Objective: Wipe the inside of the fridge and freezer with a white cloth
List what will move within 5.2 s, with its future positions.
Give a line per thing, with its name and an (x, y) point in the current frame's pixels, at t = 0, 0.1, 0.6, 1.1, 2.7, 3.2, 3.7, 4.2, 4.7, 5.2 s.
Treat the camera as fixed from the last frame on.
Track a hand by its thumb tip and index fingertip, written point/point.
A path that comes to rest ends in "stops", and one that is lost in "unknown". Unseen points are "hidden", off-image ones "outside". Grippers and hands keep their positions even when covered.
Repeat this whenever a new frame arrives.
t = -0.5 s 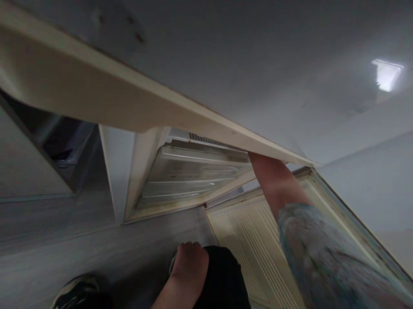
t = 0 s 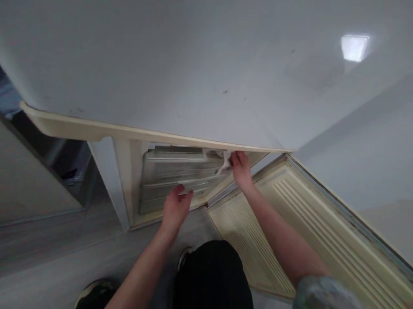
white cloth: hidden (225, 174) (195, 236) (219, 256) hidden hidden outside outside (191, 217) (158, 153)
translucent plastic freezer drawer: (181, 168) (181, 168) (200, 167) (215, 179) (213, 199) (213, 199) (213, 199) (213, 199) (196, 196) (191, 201)
left hand: (193, 193)/(189, 189) (187, 185)/(184, 183) (200, 169)/(198, 167) (218, 202)/(211, 199) unknown

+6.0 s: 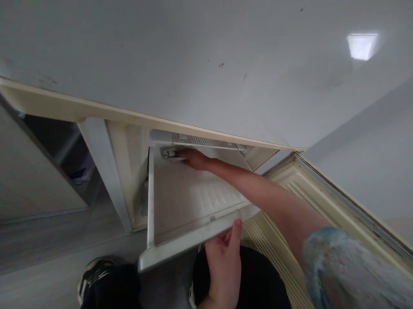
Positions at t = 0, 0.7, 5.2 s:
white cloth: (170, 154) (187, 161) (236, 201)
left hand: (239, 219)/(240, 220) (243, 217)/(244, 217) (242, 223)/(242, 232)
right hand: (181, 165)/(174, 163) (194, 171)/(187, 168) (231, 197)/(230, 199)

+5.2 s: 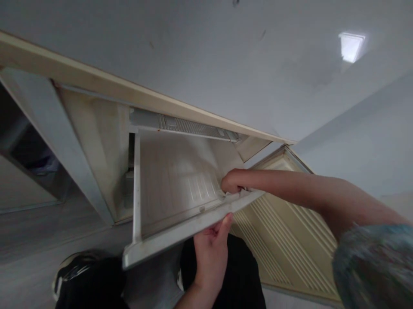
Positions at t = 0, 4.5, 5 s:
white cloth: (226, 192) hidden (148, 195)
translucent plastic freezer drawer: (187, 185) (183, 152) (183, 152)
left hand: (234, 214)/(232, 222) (195, 236)/(199, 248) (197, 235)/(197, 241)

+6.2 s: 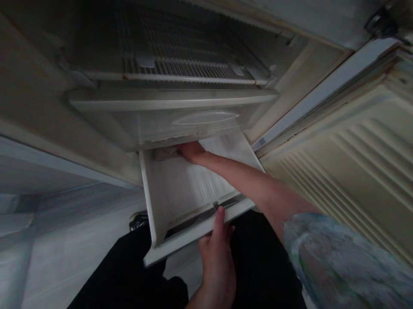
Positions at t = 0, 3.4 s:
white cloth: (166, 154) (233, 171)
right hand: (176, 152)/(171, 148) (238, 168)/(238, 170)

